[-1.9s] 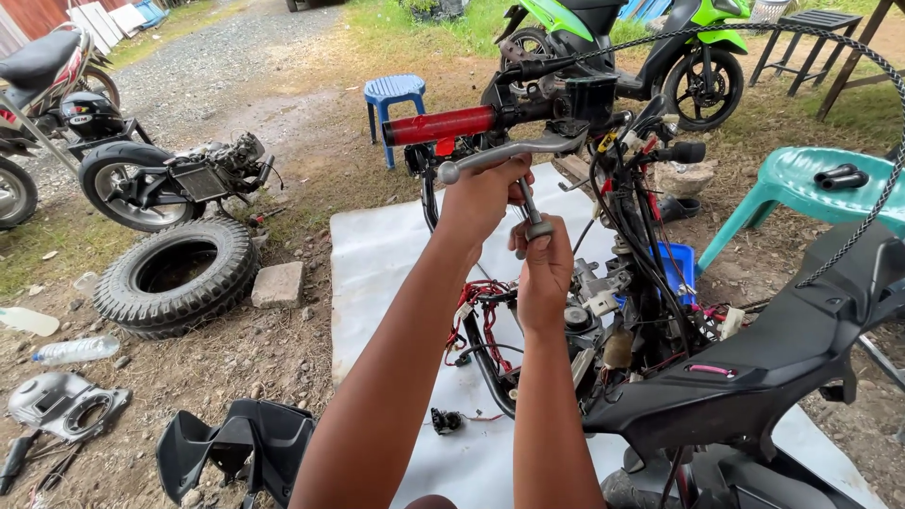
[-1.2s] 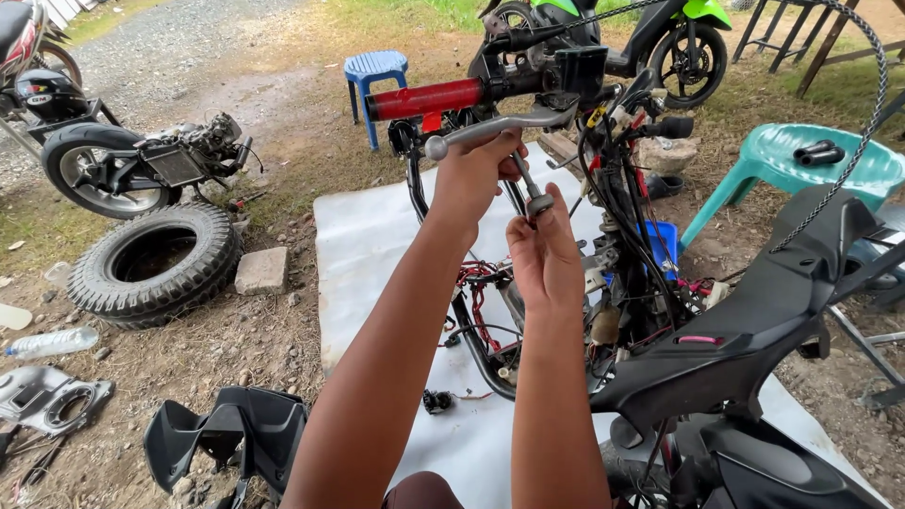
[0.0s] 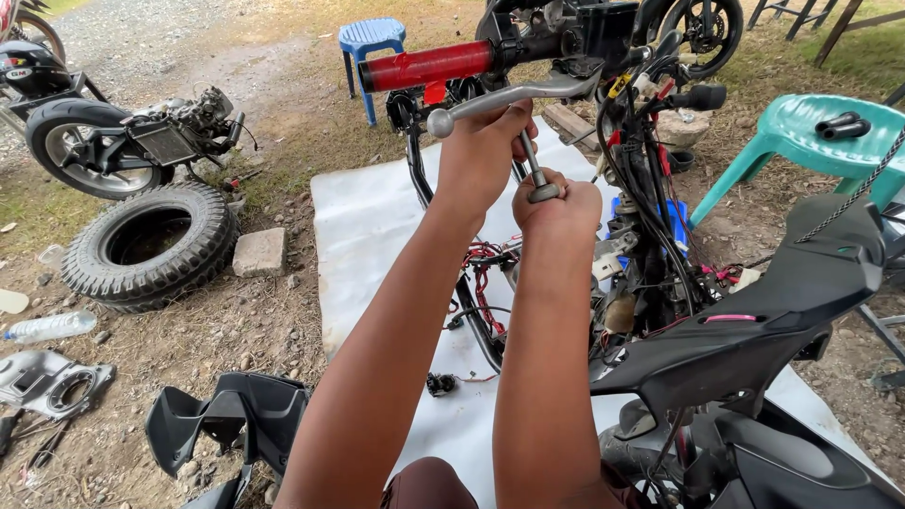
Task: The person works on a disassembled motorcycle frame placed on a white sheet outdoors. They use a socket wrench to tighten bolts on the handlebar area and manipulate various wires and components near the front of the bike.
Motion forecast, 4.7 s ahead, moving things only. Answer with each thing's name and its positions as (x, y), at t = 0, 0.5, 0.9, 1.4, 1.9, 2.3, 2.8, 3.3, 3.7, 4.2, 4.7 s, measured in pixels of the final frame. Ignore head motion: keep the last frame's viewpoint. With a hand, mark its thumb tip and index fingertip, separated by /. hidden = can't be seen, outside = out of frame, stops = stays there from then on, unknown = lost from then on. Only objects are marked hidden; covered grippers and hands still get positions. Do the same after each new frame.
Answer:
ratchet wrench with black handle: (546, 194) (553, 194) (539, 190) (544, 190) (548, 192) (551, 195) (569, 199) (571, 189) (695, 158) (675, 171) (606, 184)
steel socket extension bar: (530, 156) (533, 159) (526, 154) (526, 152) (530, 137) (535, 145) (546, 149) (552, 144) (553, 142) (549, 143) (554, 130)
motorcycle handlebar with red grip and brake lever: (512, 52) (512, 52) (512, 52) (512, 52) (537, 38) (546, 43) stops
left hand: (527, 105)/(537, 119) (524, 108)/(538, 120) (518, 97)/(533, 122) (510, 108)/(501, 139) (493, 30)/(449, 57) (507, 31)/(459, 60) stops
right hand: (560, 183)/(552, 170) (593, 170)/(588, 177) (684, 125)/(637, 134) (554, 178)/(554, 171) (582, 172)/(578, 173) (643, 164)/(614, 169) (627, 164)/(610, 173) (710, 137)/(658, 153) (698, 143)/(648, 156) (680, 156)/(640, 156) (594, 179)/(589, 164)

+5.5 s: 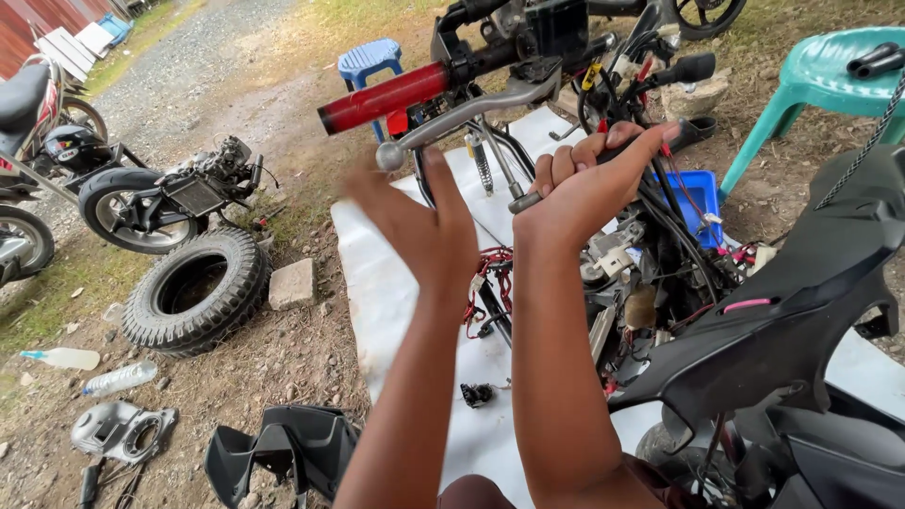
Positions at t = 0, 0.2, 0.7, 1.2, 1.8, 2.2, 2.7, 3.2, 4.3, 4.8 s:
ratchet wrench with black handle: (594, 164) (597, 164) (586, 174) (574, 189) (591, 176) (570, 178) (566, 185) (564, 189) (603, 173) (605, 172)
steel socket extension bar: (499, 161) (498, 163) (506, 193) (499, 192) (498, 197) (498, 197) (497, 198) (496, 199) (509, 193) (510, 196)
left hand: (430, 148)/(414, 138) (466, 128)/(504, 129) (478, 116)/(492, 131) (479, 117)/(485, 128) (482, 127)/(482, 127) (484, 117)/(489, 127) (485, 122)/(486, 132) (482, 123)/(487, 133) (492, 121)/(491, 128) (495, 120)/(491, 130)
right hand: (679, 134)/(613, 146) (677, 141)/(613, 147) (686, 150)/(612, 156) (663, 209)/(584, 200) (676, 130)/(599, 182) (625, 143)/(555, 198) (515, 177)/(497, 217) (614, 156)/(579, 188) (678, 143)/(604, 185) (684, 143)/(603, 185)

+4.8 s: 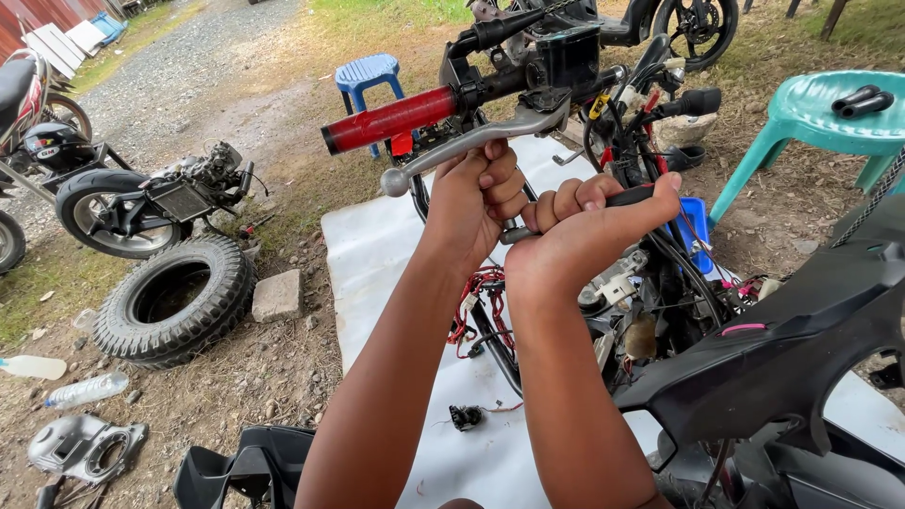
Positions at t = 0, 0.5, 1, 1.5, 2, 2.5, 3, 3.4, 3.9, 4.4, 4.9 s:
ratchet wrench with black handle: (601, 204) (601, 201) (589, 192) (591, 192) (590, 194) (594, 195) (593, 199) (584, 207) (575, 216) (473, 388) (458, 429)
left hand: (493, 145)/(490, 155) (496, 149)/(488, 153) (486, 141)/(491, 153) (489, 143)/(490, 154) (491, 141)/(489, 154) (492, 145)/(487, 155) (493, 150)/(482, 156) (487, 147)/(478, 167) (474, 149)/(486, 172) (438, 362)/(452, 365) (435, 428)/(447, 427)
right hand: (679, 180)/(599, 215) (683, 177)/(600, 209) (667, 155)/(601, 198) (682, 158)/(606, 201) (688, 164)/(606, 203) (690, 168)/(604, 201) (682, 175)/(594, 211) (584, 220)/(533, 242) (647, 203)/(573, 228) (493, 353)/(482, 371) (479, 447)/(480, 443)

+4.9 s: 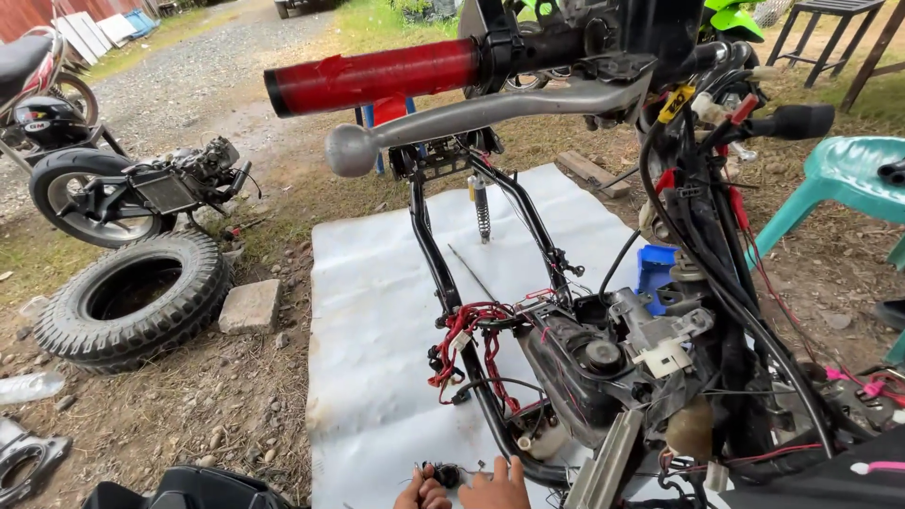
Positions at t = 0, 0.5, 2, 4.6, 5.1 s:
ratchet wrench with black handle: (450, 478) (429, 508) (437, 504) hidden outside
steel socket extension bar: hidden hidden hidden (417, 402) (442, 477)
left hand: (415, 467)/(428, 467) (418, 469)/(420, 464) (438, 463)/(447, 466) (409, 414)/(435, 422) (443, 499)/outside
right hand: (469, 501)/(470, 496) outside outside (472, 451)/(473, 462) outside

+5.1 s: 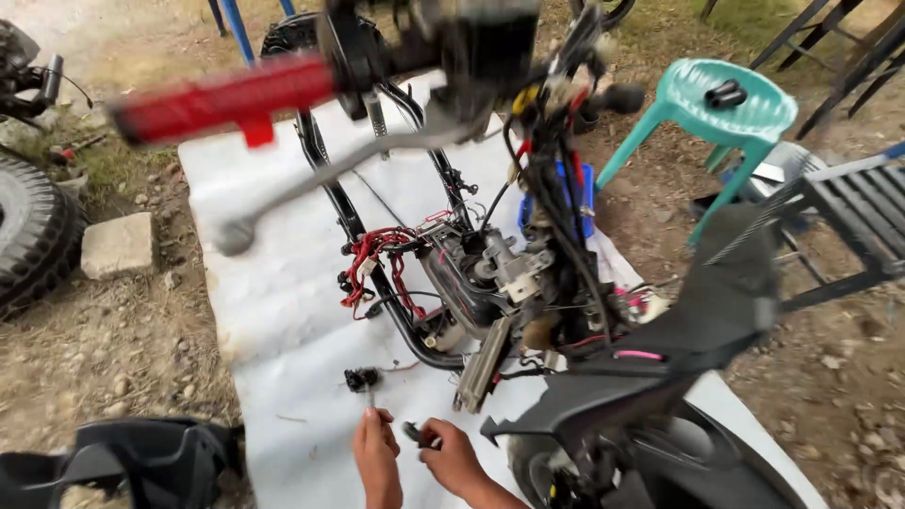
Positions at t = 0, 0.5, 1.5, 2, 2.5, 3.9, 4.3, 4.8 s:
ratchet wrench with black handle: (421, 437) (462, 506) hidden hidden hidden outside (869, 508) (687, 365)
steel socket extension bar: (371, 403) outside hidden hidden hidden outside outside (656, 350)
left hand: (374, 419)/(394, 429) outside unknown

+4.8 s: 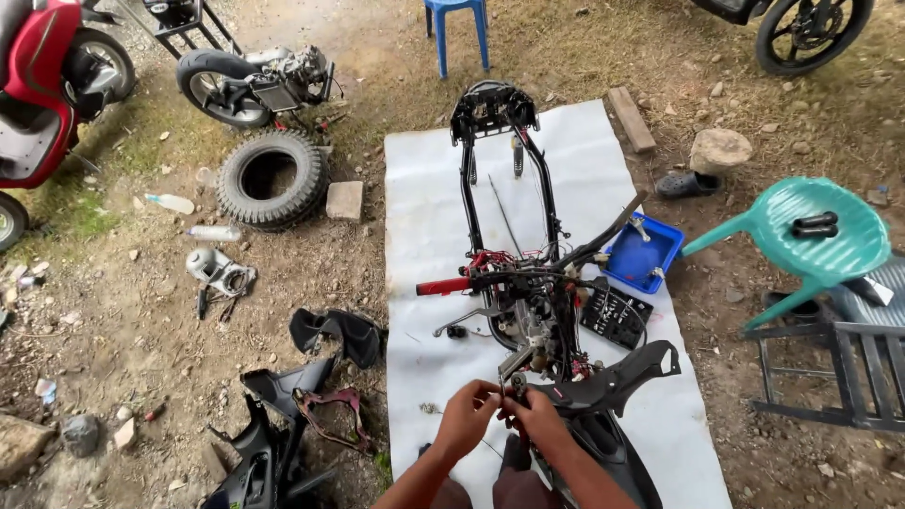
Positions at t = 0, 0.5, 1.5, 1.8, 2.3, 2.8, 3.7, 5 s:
ratchet wrench with black handle: (518, 396) (530, 411) (508, 391) (492, 361) (496, 341) (493, 325) (489, 309) (500, 304)
steel socket extension bar: (502, 387) (516, 386) (493, 355) (469, 328) hidden hidden hidden hidden
motorcycle handlebar with red grip and brake lever: (485, 279) (485, 279) (484, 276) (482, 277) (489, 276) (490, 259) (499, 245) (496, 245)
left hand: (496, 398)/(497, 393) (469, 335)/(453, 311) (453, 319)/(435, 280) (458, 326)/(437, 280) (468, 306)/(444, 289) (471, 279)/(450, 277) (469, 268)/(456, 258) (469, 267)/(459, 254)
right hand: (505, 400)/(500, 398) (520, 399)/(513, 399) (497, 369)/(492, 366) (487, 331)/(483, 328) (498, 313)/(493, 314) (499, 293)/(499, 306) (491, 282)/(484, 281) (500, 274)/(492, 280)

